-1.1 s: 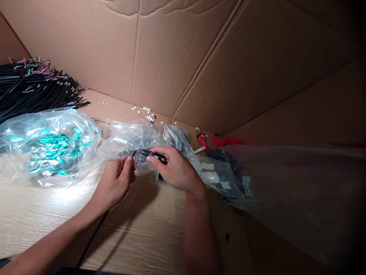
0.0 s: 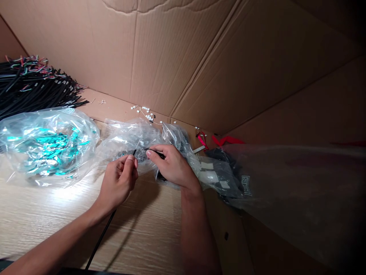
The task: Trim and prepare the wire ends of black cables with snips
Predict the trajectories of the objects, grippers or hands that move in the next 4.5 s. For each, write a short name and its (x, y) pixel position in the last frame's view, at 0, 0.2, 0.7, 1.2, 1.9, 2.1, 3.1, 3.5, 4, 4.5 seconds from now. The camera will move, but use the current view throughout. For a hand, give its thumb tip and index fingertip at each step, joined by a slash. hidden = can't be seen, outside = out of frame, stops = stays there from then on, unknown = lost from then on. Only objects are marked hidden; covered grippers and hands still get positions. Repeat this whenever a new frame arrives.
black cable: (110, 218) (112, 218) (118, 218) (119, 218) (118, 218) (117, 218) (108, 217) (107, 213) (111, 212) (113, 209)
right hand: (147, 151)/(146, 160) (149, 152)/(148, 160) (146, 154)/(155, 164) (146, 154)/(155, 165) (146, 153)/(149, 162) (147, 154)/(153, 164) (148, 155)/(148, 161) stops

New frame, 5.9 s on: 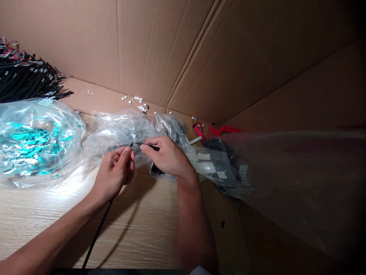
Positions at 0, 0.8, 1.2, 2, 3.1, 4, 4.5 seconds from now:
left hand: (136, 145)/(134, 160) (135, 147)/(134, 161) (135, 147)/(134, 160) (135, 149)/(136, 159) (135, 151)/(137, 158) (133, 148)/(133, 161) (125, 148)/(130, 155)
right hand: (143, 145)/(144, 157) (142, 146)/(146, 156) (142, 146)/(147, 158) (143, 146)/(146, 156) (142, 146)/(144, 156) (142, 143)/(142, 151) (141, 145)/(141, 150)

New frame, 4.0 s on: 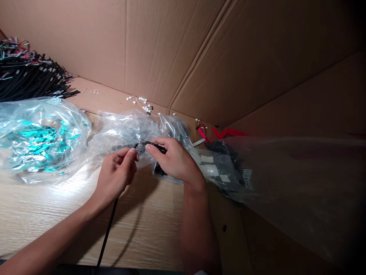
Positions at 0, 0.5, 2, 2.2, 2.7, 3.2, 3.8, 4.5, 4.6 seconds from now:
black cable: (114, 209) (107, 203) (104, 202) (103, 202) (107, 217) (113, 216) (121, 217) (119, 221) (119, 221)
left hand: (137, 148)/(137, 161) (130, 148)/(135, 155) (129, 152)/(129, 154) (131, 152)/(135, 157) (140, 160)/(140, 168) (139, 161)/(137, 171) (136, 169)/(135, 164) (125, 166)/(132, 159) (126, 166)/(133, 155)
right hand: (146, 144)/(146, 152) (145, 146)/(145, 151) (149, 148)/(154, 158) (150, 146)/(159, 158) (152, 148)/(163, 158) (148, 150)/(160, 161) (151, 150)/(161, 160) (148, 153)/(160, 162) (148, 153)/(158, 162)

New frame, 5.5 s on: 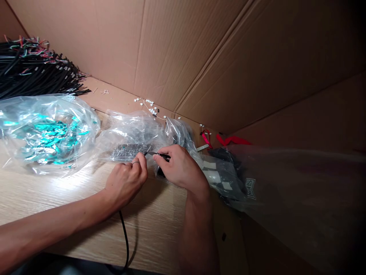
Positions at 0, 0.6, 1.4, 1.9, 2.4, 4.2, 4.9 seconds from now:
black cable: (122, 218) (117, 217) (120, 218) (115, 220) (90, 243) (37, 166) (26, 165)
black snips: (160, 155) (163, 152) (156, 153) (155, 157) (165, 158) (104, 133) (86, 138)
left hand: (131, 167)/(139, 154) (134, 161)/(134, 166) (136, 159)/(137, 162) (134, 158)/(137, 164) (130, 173)/(130, 194) (66, 152)/(68, 148) (51, 145)/(65, 154)
right hand: (155, 155)/(165, 165) (156, 151)/(161, 162) (148, 154)/(156, 164) (152, 157)/(159, 170) (148, 157)/(148, 158) (84, 132)/(87, 145) (62, 135)/(72, 128)

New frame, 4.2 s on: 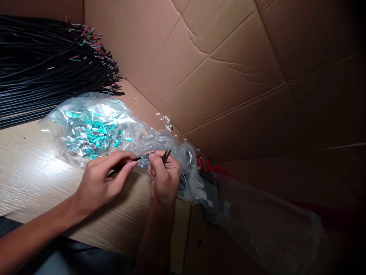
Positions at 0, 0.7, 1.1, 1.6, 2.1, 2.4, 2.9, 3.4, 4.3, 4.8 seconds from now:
black cable: (112, 171) (103, 168) (98, 178) (95, 176) (101, 173) (103, 176) (121, 154) (122, 157) (102, 175) (97, 175)
black snips: (166, 157) (152, 157) (149, 162) (148, 164) (146, 162) (143, 162) (142, 167) (141, 170) (145, 168) (143, 167)
left hand: (134, 164)/(136, 161) (128, 157)/(129, 164) (122, 157)/(123, 170) (120, 155)/(120, 167) (123, 152)/(122, 167) (124, 154)/(124, 168) (124, 155)/(123, 164) (126, 161)/(120, 166) (121, 164)/(123, 174) (119, 163)/(121, 173)
right hand: (151, 152)/(147, 160) (135, 150)/(137, 143) (132, 150)/(133, 145) (135, 148)/(131, 151) (130, 148)/(129, 149) (132, 150)/(127, 155) (128, 152)/(126, 153) (133, 155)/(126, 159) (130, 153)/(128, 159) (125, 155)/(128, 163)

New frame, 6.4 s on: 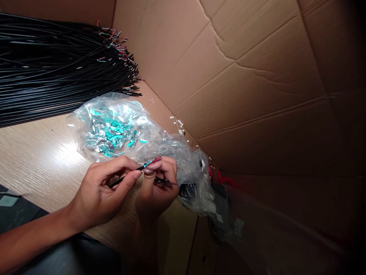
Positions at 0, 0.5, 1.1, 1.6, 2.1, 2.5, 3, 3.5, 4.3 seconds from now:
black cable: (117, 183) (139, 165) (139, 163) (137, 159) (136, 159) (136, 158) (136, 163) (113, 182) (109, 179)
black snips: (165, 183) (161, 181) (155, 178) (156, 174) (157, 170) (155, 176) (157, 175) (162, 183) (159, 181)
left hand: (138, 173)/(140, 175) (139, 169)/(136, 176) (144, 172)/(134, 179) (142, 162)/(133, 176) (139, 161)/(127, 182) (137, 160)/(128, 179) (143, 170)/(133, 179) (138, 171)/(135, 181) (133, 166)/(130, 185)
right hand: (150, 163)/(145, 171) (147, 163)/(145, 166) (151, 162)/(142, 167) (143, 156)/(142, 157) (143, 156)/(139, 162) (142, 157)/(141, 159) (146, 159)/(140, 166) (146, 163)/(145, 168) (143, 164)/(139, 167)

